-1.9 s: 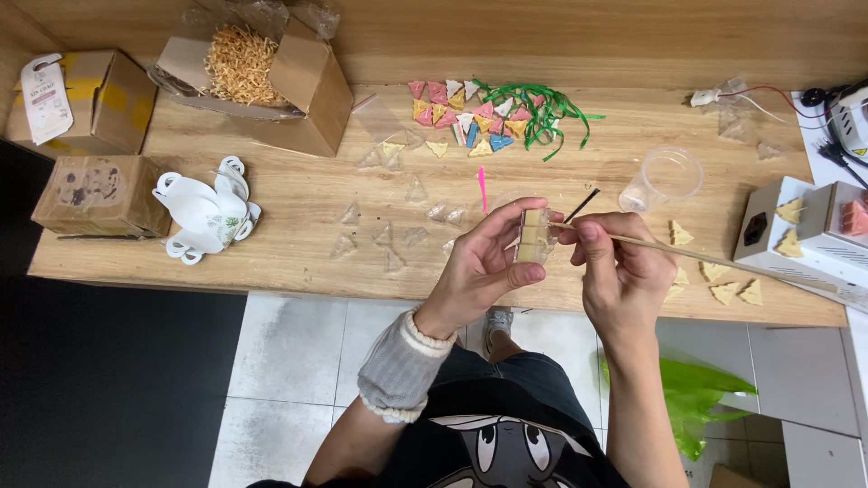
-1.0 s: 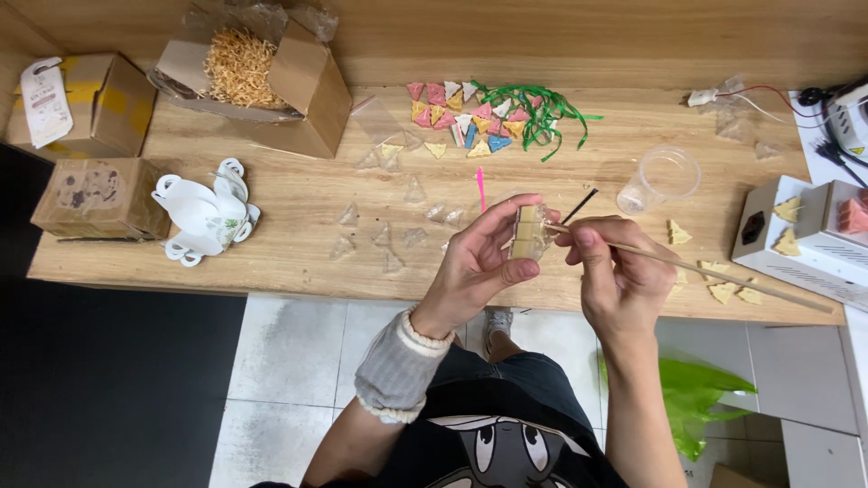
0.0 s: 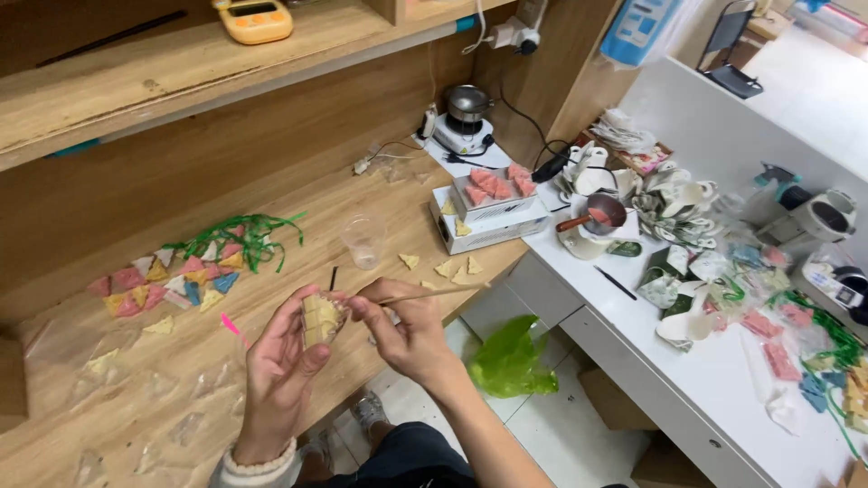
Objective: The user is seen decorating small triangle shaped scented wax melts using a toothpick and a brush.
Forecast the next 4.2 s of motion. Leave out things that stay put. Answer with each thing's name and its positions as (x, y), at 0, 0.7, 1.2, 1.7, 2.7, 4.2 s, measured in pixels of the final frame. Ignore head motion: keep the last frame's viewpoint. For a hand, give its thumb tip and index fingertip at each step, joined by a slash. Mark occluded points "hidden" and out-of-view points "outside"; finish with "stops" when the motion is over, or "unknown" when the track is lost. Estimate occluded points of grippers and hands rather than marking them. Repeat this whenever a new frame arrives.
stack of yellow wax triangles in clear case: (323, 320) (261, 355) (264, 360) (266, 362) (259, 366) (258, 371)
long wooden skewer: (414, 296) (388, 295) stops
left hand: (335, 343)/(316, 282) (278, 384)/(255, 319) (292, 387)/(259, 325) (295, 391)/(257, 331) (290, 394)/(249, 334) (281, 402)/(243, 337)
right hand: (354, 307)/(353, 306) (310, 321)/(312, 330) (306, 319)/(310, 326) (305, 318)/(306, 328) (300, 320)/(302, 328) (298, 331)/(302, 341)

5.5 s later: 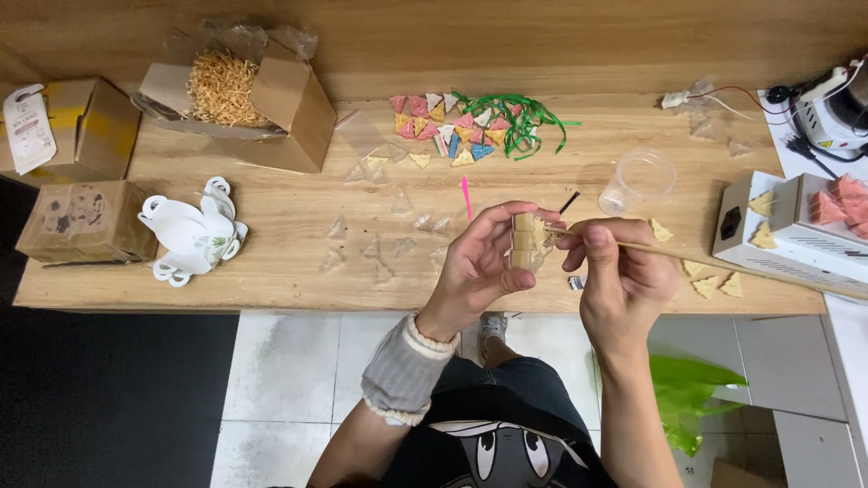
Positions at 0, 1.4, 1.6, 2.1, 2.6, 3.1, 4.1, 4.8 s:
stack of yellow wax triangles in clear case: (529, 241) (576, 242) (555, 245) (540, 237) (532, 238) (531, 239) (526, 234) (515, 230)
long wooden skewer: (698, 259) (716, 271) (728, 263) (717, 258) (701, 266) (695, 259) (692, 271) (673, 276)
left hand: (538, 284)/(535, 207) (578, 281)/(580, 205) (556, 285)/(557, 208) (544, 281)/(544, 203) (540, 277)/(537, 203) (538, 277)/(535, 204) (535, 279)/(519, 208) (521, 262)/(512, 207)
right hand: (593, 232)/(580, 237) (624, 245)/(605, 257) (608, 241)/(590, 249) (594, 233)/(579, 243) (584, 234)/(569, 241) (581, 228)/(570, 239) (571, 236)/(561, 242) (563, 237)/(553, 246)

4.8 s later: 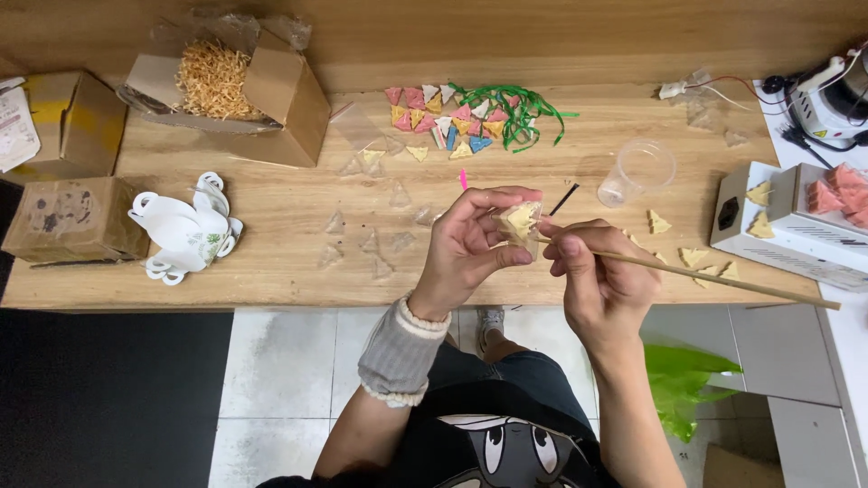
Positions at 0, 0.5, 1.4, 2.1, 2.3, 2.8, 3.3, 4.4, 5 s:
stack of yellow wax triangles in clear case: (521, 225) (522, 232) (521, 229) (511, 221) (507, 215) stops
long wooden skewer: (685, 271) (680, 271) (686, 268) (678, 242) (672, 223) (623, 221) (603, 205) (613, 201) (619, 195)
left hand: (527, 258)/(517, 202) (527, 254)/(515, 212) (526, 249)/(528, 197) (518, 244)/(516, 202) (523, 239)/(511, 188) (523, 228)/(507, 194) (512, 228)/(498, 201) stops
right hand: (571, 232)/(560, 242) (565, 232)/(556, 239) (565, 232)/(555, 239) (567, 225)/(558, 238) (564, 216)/(553, 228) (545, 196)/(541, 206) (539, 191)/(535, 205) (536, 196)/(533, 210) (551, 197)/(543, 212)

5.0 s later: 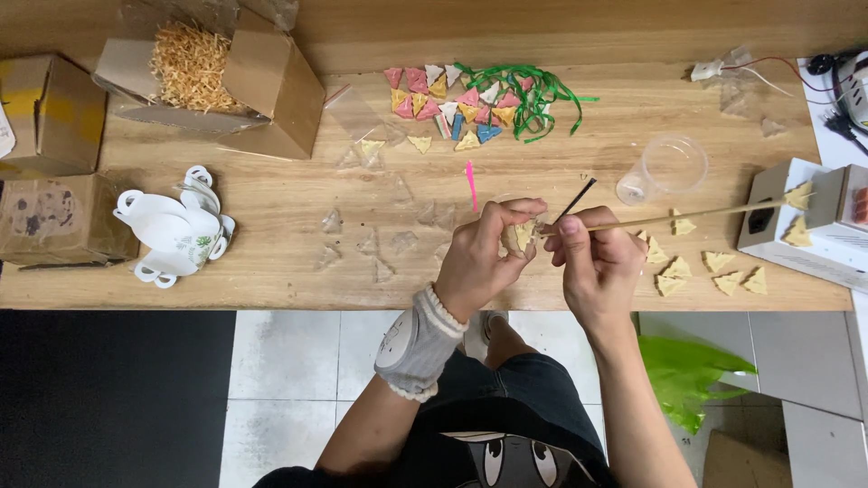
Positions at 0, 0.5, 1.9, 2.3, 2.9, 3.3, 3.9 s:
long wooden skewer: (660, 218) (659, 224) (674, 232) (665, 240) (672, 244) (675, 241) (675, 229)

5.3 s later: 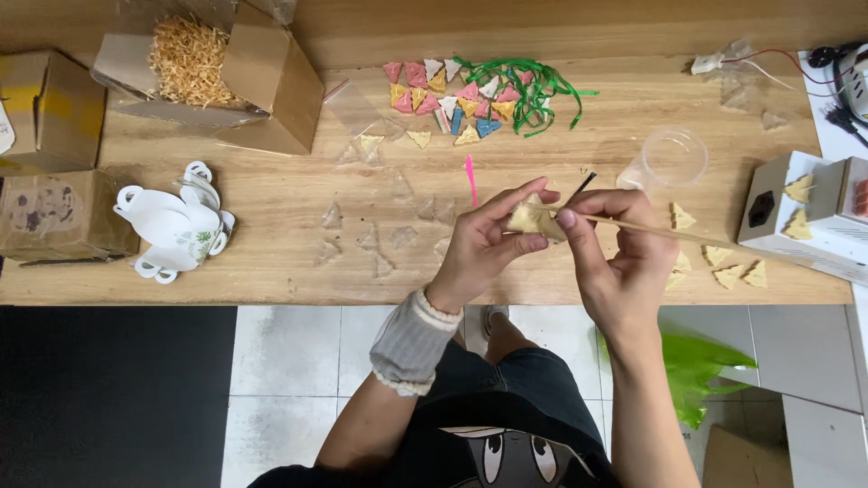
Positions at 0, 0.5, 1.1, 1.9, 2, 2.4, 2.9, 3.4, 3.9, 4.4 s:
stack of yellow wax triangles in clear case: (532, 220) (528, 217) (525, 213) (510, 202) (508, 206) (513, 218) (512, 215) (510, 217) (503, 220) (515, 211)
long wooden skewer: (667, 233) (634, 293) (640, 285) (660, 208) (653, 194) (551, 215) stops
black and white patterned sticker strip: hidden (590, 273) (590, 273) (590, 273) (590, 273) (590, 273) (601, 258) (608, 252) (556, 214) (561, 195)
left hand: (543, 241)/(543, 179) (538, 243)/(545, 186) (536, 238)/(541, 179) (521, 220)/(522, 173) (518, 225)/(521, 179) (506, 231)/(522, 201) (509, 231)/(519, 199) (511, 230)/(518, 197) (512, 234)/(522, 200) (519, 231)/(522, 196)
right hand: (576, 211)/(592, 206) (553, 231)/(560, 230) (542, 238)/(549, 238) (605, 208)/(600, 210) (604, 215)/(601, 219) (596, 258)/(602, 247) (628, 279)/(627, 266) (625, 263)/(630, 272) (577, 215)/(579, 229) (581, 209)/(584, 220)

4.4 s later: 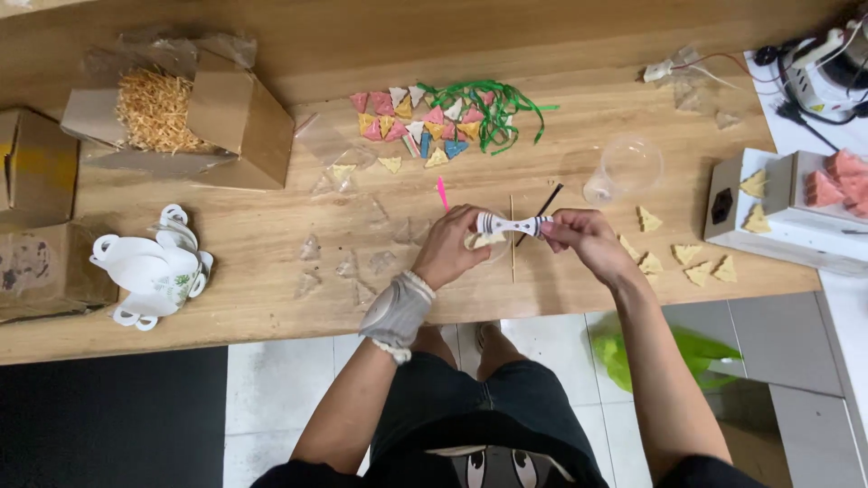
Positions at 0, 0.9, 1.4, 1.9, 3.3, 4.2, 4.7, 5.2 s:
stack of yellow wax triangles in clear case: (486, 239) (478, 246) (476, 249) (493, 251) (481, 253) (488, 262) (474, 242) (477, 245)
black and white patterned sticker strip: (514, 225) (529, 228) (507, 239) (509, 243) (488, 256) (500, 241) (513, 229) (490, 246)
left hand: (491, 258)/(492, 225) (488, 261)/(487, 230) (485, 256)/(488, 223) (492, 255)/(498, 232) (481, 231)/(497, 228) (495, 250)/(514, 253) (470, 223)/(488, 226) (471, 225)/(491, 227)
right hand: (548, 233)/(552, 244) (546, 238)/(544, 252) (543, 239)/(552, 253) (544, 258)/(548, 267) (494, 280)/(500, 298) (507, 267)/(514, 281) (536, 268)/(528, 250) (518, 260)/(519, 248)

